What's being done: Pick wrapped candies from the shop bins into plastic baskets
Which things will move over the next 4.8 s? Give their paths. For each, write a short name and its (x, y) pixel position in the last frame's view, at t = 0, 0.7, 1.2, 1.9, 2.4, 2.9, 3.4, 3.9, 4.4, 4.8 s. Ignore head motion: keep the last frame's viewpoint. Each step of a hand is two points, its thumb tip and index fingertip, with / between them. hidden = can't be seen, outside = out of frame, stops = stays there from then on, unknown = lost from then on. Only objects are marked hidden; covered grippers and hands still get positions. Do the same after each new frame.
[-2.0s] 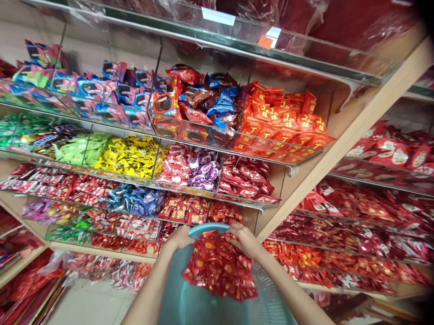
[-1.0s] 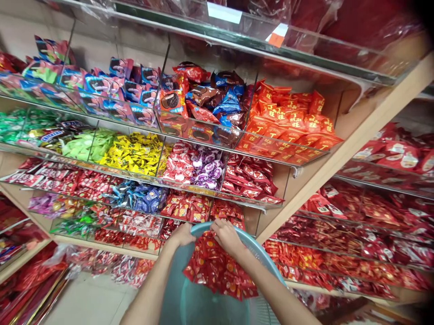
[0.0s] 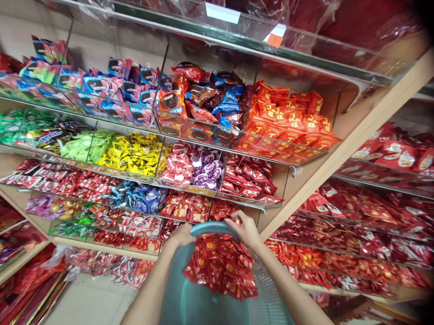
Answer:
teal plastic basket: (224, 284) (223, 283) (224, 284) (222, 279) (222, 278) (220, 276) (222, 278) (222, 281) stops
small bunch of red wrapped candies: hidden hidden hidden hidden (223, 211) (227, 212) (232, 214) (251, 243) (246, 232) (255, 239)
right hand: (228, 221)/(230, 219) (216, 240)/(215, 224) (229, 228)/(225, 221) (236, 230)/(234, 224) (225, 212)/(227, 210) unknown

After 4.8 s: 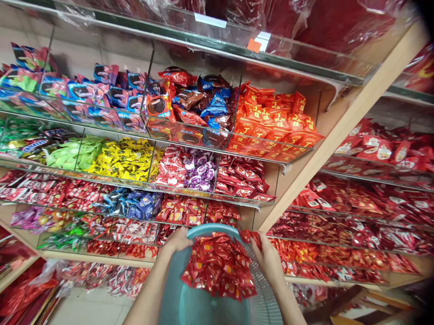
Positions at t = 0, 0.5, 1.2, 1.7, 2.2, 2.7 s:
small bunch of red wrapped candies: (250, 238) (237, 238) (246, 242) hidden hidden hidden
right hand: (253, 240)/(251, 235) (239, 238)/(235, 238) (242, 240)/(239, 241) (248, 239)/(244, 241) (266, 267)/(259, 259) (254, 270)/(248, 264)

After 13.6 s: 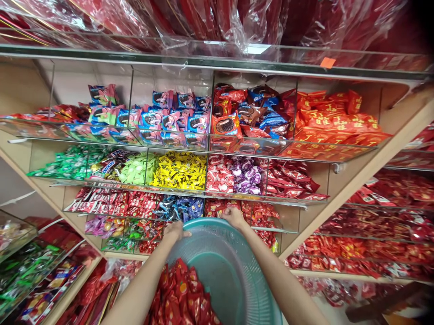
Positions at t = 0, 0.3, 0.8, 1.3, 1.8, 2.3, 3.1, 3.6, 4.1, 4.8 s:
pile of red wrapped candies: (180, 297) (181, 298) (181, 302) (181, 302) (182, 301) (182, 295) (183, 292) (184, 296) (184, 299) (188, 304)
red and gold wrapped candy: hidden (222, 211) (226, 207) (195, 259) (192, 258) (194, 260) stops
pair of red and gold wrapped candies: hidden hidden hidden hidden hidden hidden hidden hidden (231, 209) (207, 250)
right hand: (221, 215)/(226, 216) (217, 215)/(222, 216) (228, 204)/(231, 208) (192, 260)/(200, 256) (191, 256)/(193, 257) (230, 207)/(229, 203) (235, 205)/(236, 202) (237, 211)/(238, 210) (232, 212)/(233, 202) (204, 245)/(208, 252)

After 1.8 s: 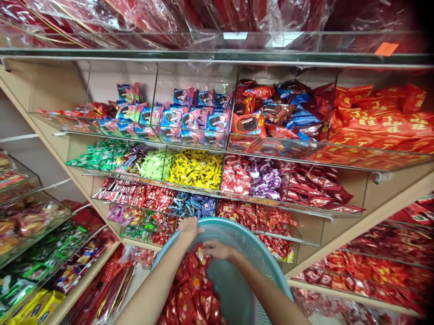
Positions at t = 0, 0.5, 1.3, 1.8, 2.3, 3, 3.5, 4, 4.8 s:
pair of red and gold wrapped candies: hidden hidden hidden hidden (245, 211) (218, 249) (220, 250) (221, 254) (222, 254)
right hand: (201, 252)/(204, 254) (244, 209)/(243, 204) (249, 207)/(250, 204) (250, 213)/(252, 213) (246, 214)/(247, 204) (215, 244)/(219, 252) (214, 241)/(217, 246) (219, 248)/(221, 247) (240, 216)/(251, 204)

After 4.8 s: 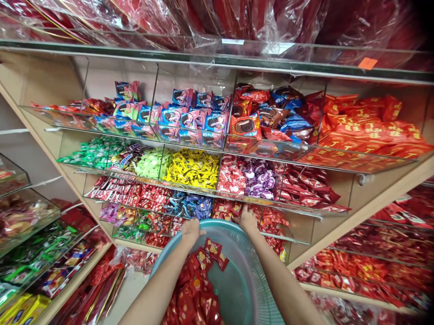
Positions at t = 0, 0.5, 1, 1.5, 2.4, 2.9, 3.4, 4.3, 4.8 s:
red and gold wrapped candy: hidden hidden hidden (245, 213) (212, 249) (213, 241) (214, 239) (214, 244) (213, 248)
right hand: (236, 217)/(247, 205) (244, 216)/(247, 207) (248, 215)/(248, 207) (249, 215)/(246, 202) (206, 250)/(211, 244) (209, 246)/(211, 236) (214, 237)/(210, 230) (211, 240)/(212, 240) unknown

